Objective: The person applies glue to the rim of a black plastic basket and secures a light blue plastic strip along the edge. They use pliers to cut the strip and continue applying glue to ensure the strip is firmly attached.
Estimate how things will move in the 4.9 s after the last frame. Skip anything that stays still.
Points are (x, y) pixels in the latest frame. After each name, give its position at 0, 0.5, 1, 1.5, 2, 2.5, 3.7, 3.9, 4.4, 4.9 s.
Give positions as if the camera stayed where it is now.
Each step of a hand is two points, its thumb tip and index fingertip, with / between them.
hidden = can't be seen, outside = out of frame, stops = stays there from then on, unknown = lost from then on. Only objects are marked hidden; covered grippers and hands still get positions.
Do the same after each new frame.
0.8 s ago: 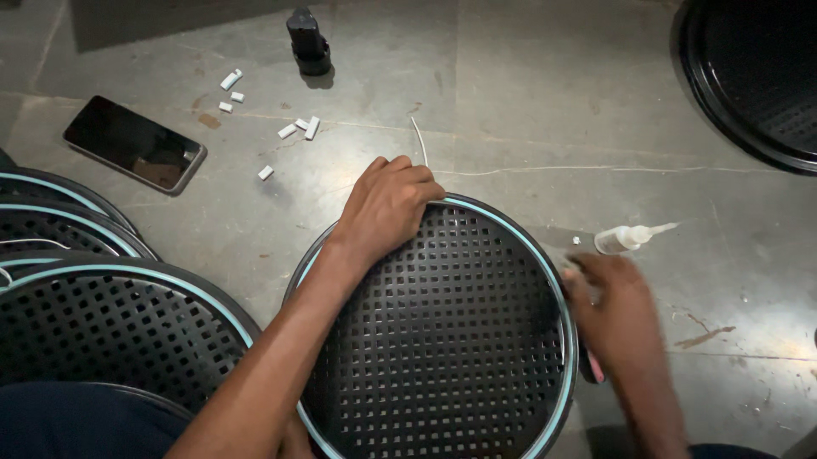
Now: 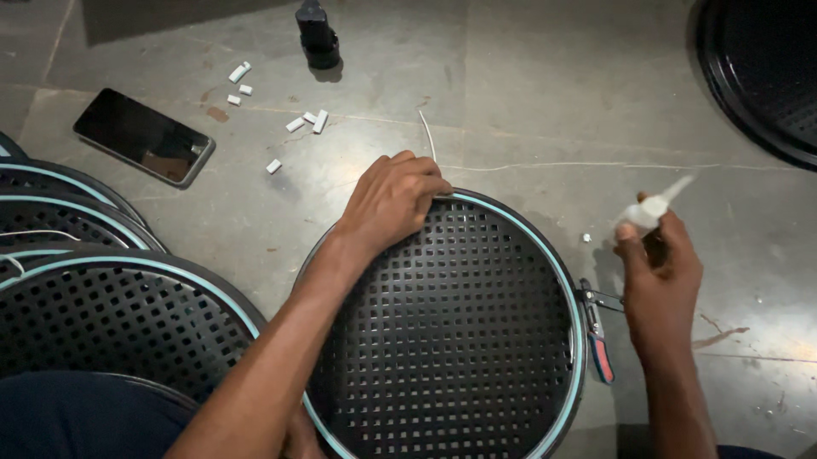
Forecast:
white glue bottle: (645, 215) (532, 216) (517, 213) (503, 207) (552, 225) (559, 246) (581, 238) (620, 234) (643, 234) (644, 229)
left hand: (430, 193)/(446, 191) (422, 196)/(444, 189) (423, 195)/(440, 188) (421, 194)/(440, 187) (428, 199)/(441, 191) (426, 203)/(434, 197) (426, 203)/(432, 198) (425, 206)/(431, 200) (427, 205)/(439, 195) (422, 206)/(443, 193)
right hand: (623, 228)/(638, 204) (543, 232)/(547, 202) (535, 243)/(524, 202) (524, 243)/(506, 196) (561, 246)/(567, 215) (567, 263)/(573, 233) (576, 251)/(588, 225) (615, 245)/(630, 227) (635, 245)/(664, 234) (633, 242)/(662, 230)

